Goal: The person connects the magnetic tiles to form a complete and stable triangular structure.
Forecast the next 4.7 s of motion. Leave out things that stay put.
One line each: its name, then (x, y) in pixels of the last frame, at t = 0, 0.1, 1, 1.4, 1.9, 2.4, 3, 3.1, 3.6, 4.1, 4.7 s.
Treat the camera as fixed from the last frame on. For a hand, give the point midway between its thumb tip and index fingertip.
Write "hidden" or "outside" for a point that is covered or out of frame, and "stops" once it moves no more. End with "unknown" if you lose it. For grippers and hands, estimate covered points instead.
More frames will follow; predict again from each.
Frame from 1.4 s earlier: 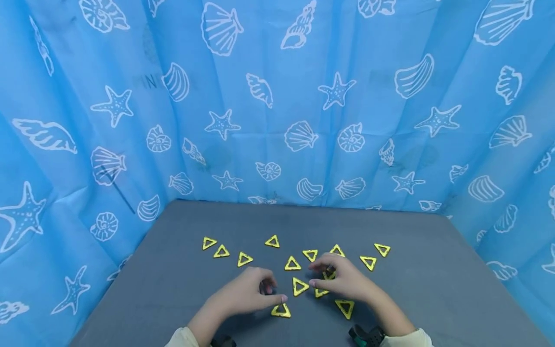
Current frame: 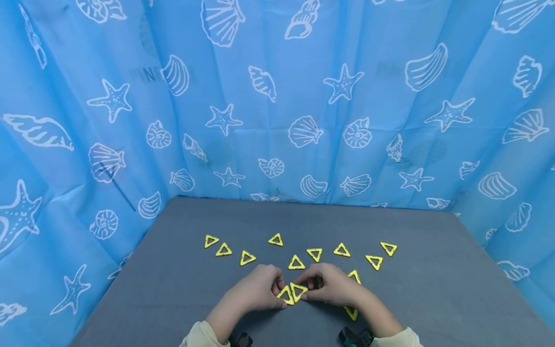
yellow and red triangular magnetic tile: (297, 291) (297, 291) (293, 287) (290, 290) (286, 290) (282, 284) (283, 284) (284, 284) (283, 284) (284, 284) (287, 286)
yellow and red triangular magnetic tile: (327, 294) (327, 294) (327, 294) (327, 294) (327, 294) (326, 294) (326, 295) (325, 295) (319, 291) (318, 292) (306, 296)
left hand: (290, 300) (290, 300) (295, 294) (293, 292) (287, 294) (282, 291) (281, 293) (282, 293) (283, 294) (284, 295) (288, 298)
right hand: (303, 290) (302, 291) (299, 287) (297, 288) (312, 283) (330, 291) (332, 294) (331, 294) (328, 290) (327, 293) (316, 295)

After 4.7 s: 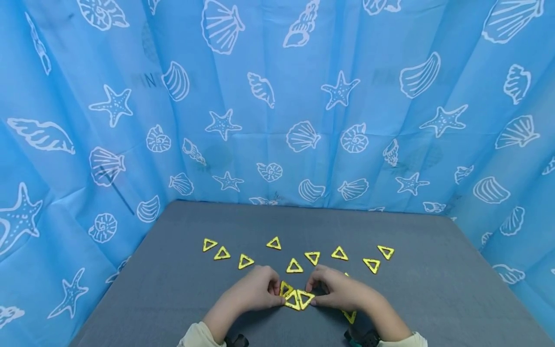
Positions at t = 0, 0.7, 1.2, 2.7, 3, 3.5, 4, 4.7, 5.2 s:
yellow and red triangular magnetic tile: (304, 299) (302, 294) (298, 293) (298, 290) (298, 289) (299, 291) (297, 291) hidden hidden
yellow and red triangular magnetic tile: hidden hidden hidden (328, 279) (328, 279) (327, 280) (327, 282) (314, 290) (305, 293)
left hand: (287, 301) (289, 301) (293, 301) (301, 292) (300, 291) (302, 292) (301, 295) (299, 300) (299, 300)
right hand: (314, 298) (309, 292) (302, 291) (331, 282) (331, 281) (331, 282) (330, 285) (317, 291) (308, 293)

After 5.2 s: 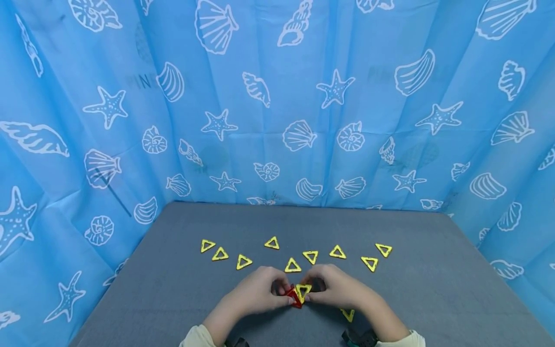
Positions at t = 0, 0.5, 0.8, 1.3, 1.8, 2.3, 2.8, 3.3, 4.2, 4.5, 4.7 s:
yellow and red triangular magnetic tile: (347, 279) (347, 279) (347, 279) (347, 279) (347, 279) (347, 279) (347, 279) (346, 282) (329, 272) (324, 273) (320, 274)
left hand: (297, 299) (297, 299) (297, 299) (298, 301) (298, 300) (297, 301) (288, 293) (295, 266) (297, 270) (300, 272) (303, 275)
right hand: (306, 292) (302, 290) (300, 290) (299, 292) (298, 292) (307, 282) (336, 273) (351, 284) (332, 272) (329, 274) (325, 274)

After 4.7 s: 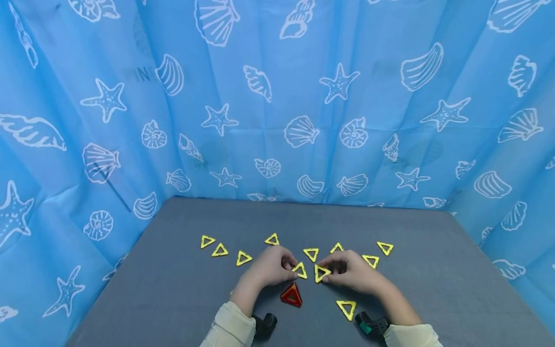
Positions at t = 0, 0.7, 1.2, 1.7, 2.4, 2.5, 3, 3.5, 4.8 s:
yellow and red triangular magnetic tile: (243, 257) (243, 257) (243, 257) (243, 257) (251, 258) (255, 260) (277, 259) (294, 264) (303, 270)
left hand: (303, 273) (306, 275) (298, 263) (251, 252) (256, 258) (259, 257) (280, 255) (299, 261) (309, 270)

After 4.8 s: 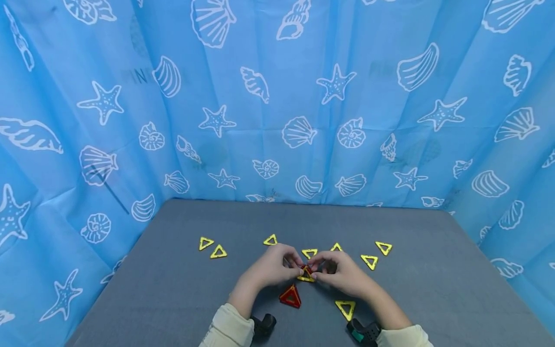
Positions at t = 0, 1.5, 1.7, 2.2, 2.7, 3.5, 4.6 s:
yellow and red triangular magnetic tile: (310, 271) (309, 271) (309, 270) (298, 266) hidden hidden hidden
yellow and red triangular magnetic tile: (346, 308) (346, 308) (346, 308) (346, 308) (345, 309) (329, 283) (312, 275)
right hand: (316, 270) (317, 272) (320, 270) (332, 283) (349, 301) (337, 286) (320, 272)

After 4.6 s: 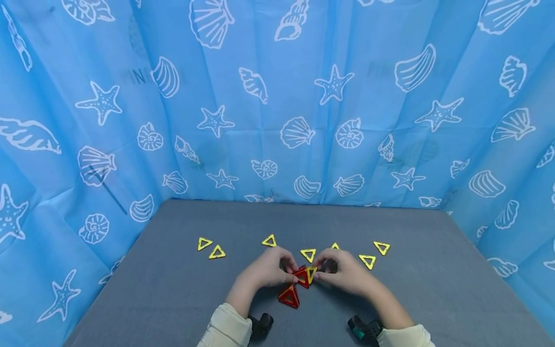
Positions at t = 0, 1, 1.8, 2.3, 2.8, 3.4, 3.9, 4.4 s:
left hand: (303, 277) (302, 278) (301, 275) (294, 264) (297, 257) (310, 251) (309, 257) (307, 258)
right hand: (319, 271) (312, 272) (314, 268) (333, 252) (342, 248) (339, 249) (339, 249) (335, 250)

